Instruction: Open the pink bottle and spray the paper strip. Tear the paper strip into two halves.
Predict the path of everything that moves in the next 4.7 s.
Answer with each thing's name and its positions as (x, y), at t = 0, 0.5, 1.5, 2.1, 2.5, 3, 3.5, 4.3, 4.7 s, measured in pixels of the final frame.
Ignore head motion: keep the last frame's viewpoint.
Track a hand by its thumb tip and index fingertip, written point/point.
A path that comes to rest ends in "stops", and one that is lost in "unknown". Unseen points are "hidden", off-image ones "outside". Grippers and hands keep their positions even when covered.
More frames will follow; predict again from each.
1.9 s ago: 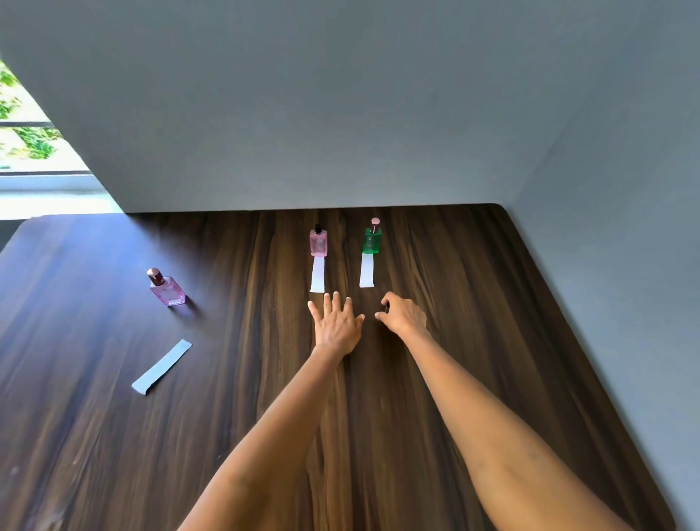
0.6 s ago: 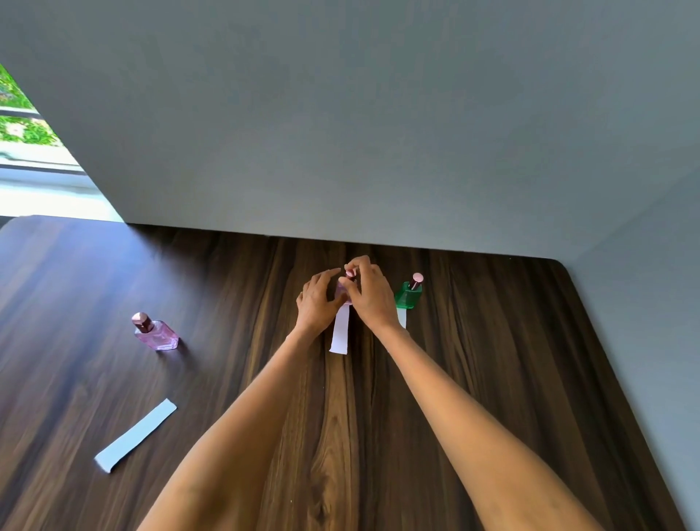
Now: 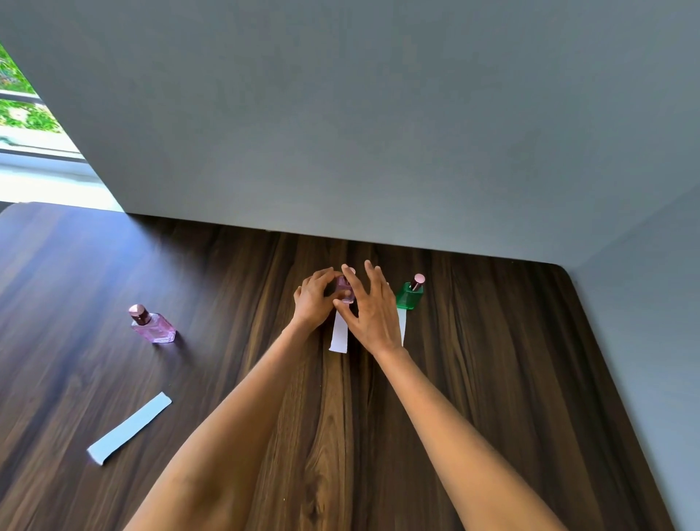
white paper strip: (130, 427) (130, 427) (130, 427) (130, 427) (130, 427) (148, 410) (137, 428) (217, 385) (219, 383)
left hand: (343, 290)/(338, 274) (343, 290)/(339, 277) (345, 290)/(340, 277) (327, 294)/(320, 281) (214, 382)/(215, 366) (131, 428)/(125, 415) (145, 427)/(134, 414) (223, 377)/(230, 377) (226, 372)/(238, 371)
right hand: (334, 301)/(347, 266) (344, 299)/(348, 266) (353, 294)/(354, 265) (344, 300)/(351, 271) (225, 390)/(231, 356) (162, 435)/(175, 397) (165, 431)/(171, 408) (213, 392)/(228, 374) (219, 387)/(233, 365)

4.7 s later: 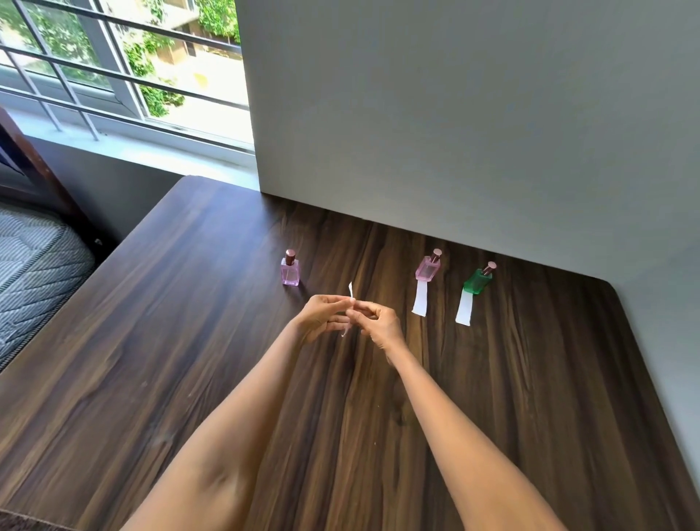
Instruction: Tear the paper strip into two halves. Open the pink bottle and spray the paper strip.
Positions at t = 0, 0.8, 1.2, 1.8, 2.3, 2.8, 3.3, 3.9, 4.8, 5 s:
pink perfume bottle: (290, 272) (290, 272) (290, 272) (290, 272) (290, 272) (290, 272) (291, 270) (306, 269) (398, 306) (408, 311)
rose-gold bottle cap: (290, 256) (290, 256) (290, 256) (290, 256) (290, 256) (290, 256) (290, 256) (318, 256) (435, 284) (451, 327)
white paper strip: (350, 307) (356, 321) (344, 323) (309, 320) (266, 342) (268, 333) stops
white paper strip: hidden hidden hidden (344, 308) (318, 315) (300, 309) (276, 301) (314, 313) (376, 332) (390, 338)
left hand: (353, 301)/(357, 305) (358, 307)/(361, 309) (350, 300)/(350, 308) (317, 300)/(321, 305) (275, 317)/(271, 321) (287, 288)/(289, 293) (267, 283)/(275, 280) (313, 280)/(305, 272) (399, 312)/(391, 307) (410, 316)/(400, 316)
right hand: (347, 311)/(352, 301) (363, 297)/(363, 294) (352, 297)/(354, 297) (334, 293)/(331, 299) (309, 307)/(317, 301) (288, 296)/(301, 290) (292, 273)/(300, 259) (306, 272)/(311, 265) (438, 291)/(433, 288) (444, 338)/(451, 326)

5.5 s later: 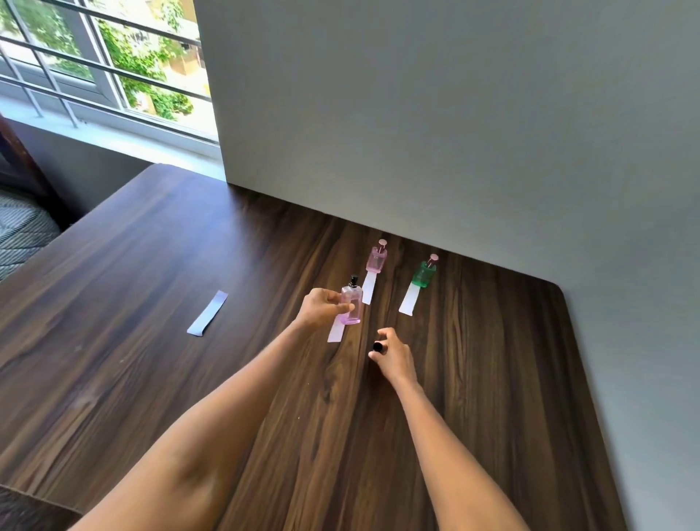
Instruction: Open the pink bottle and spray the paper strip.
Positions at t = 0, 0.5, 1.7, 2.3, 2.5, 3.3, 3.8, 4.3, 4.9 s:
pink perfume bottle: (351, 303) (367, 287) (372, 242) (365, 240) (364, 236) (341, 252) (329, 240) (323, 242) (322, 244)
white paper strip: (337, 330) (351, 318) (326, 241) (324, 245) (321, 246) (314, 275) (315, 276) (316, 278) (314, 269)
left hand: (352, 306)/(347, 309) (363, 291)/(362, 295) (314, 221)/(313, 220) (312, 226)/(311, 224) (311, 226)/(309, 225) (316, 253)/(313, 258) (318, 255)/(309, 250) (318, 254)/(307, 250) (329, 284)/(323, 273)
right hand: (370, 352)/(379, 333) (350, 296)/(373, 262) (365, 250)/(366, 212) (363, 245)/(364, 213) (357, 240)/(363, 208) (336, 249)/(343, 237) (325, 241)/(330, 230) (319, 245)/(323, 232) (342, 270)/(350, 257)

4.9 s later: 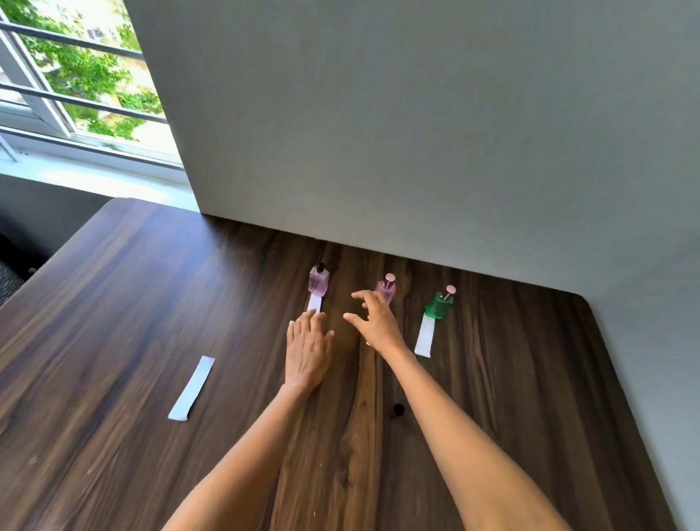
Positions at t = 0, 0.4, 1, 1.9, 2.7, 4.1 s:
rose-gold bottle cap: (398, 411) (398, 411) (381, 378) (333, 246) (328, 258) (323, 267)
left hand: (333, 334)/(324, 319) (377, 384)/(371, 363) (344, 376)/(334, 356) (286, 283)/(285, 267) (316, 283)/(314, 260) (314, 281)/(311, 256)
right hand: (346, 317)/(354, 299) (387, 385)/(404, 375) (369, 379)/(377, 376) (329, 247)/(327, 251) (323, 264)/(329, 256) (341, 293)/(335, 260)

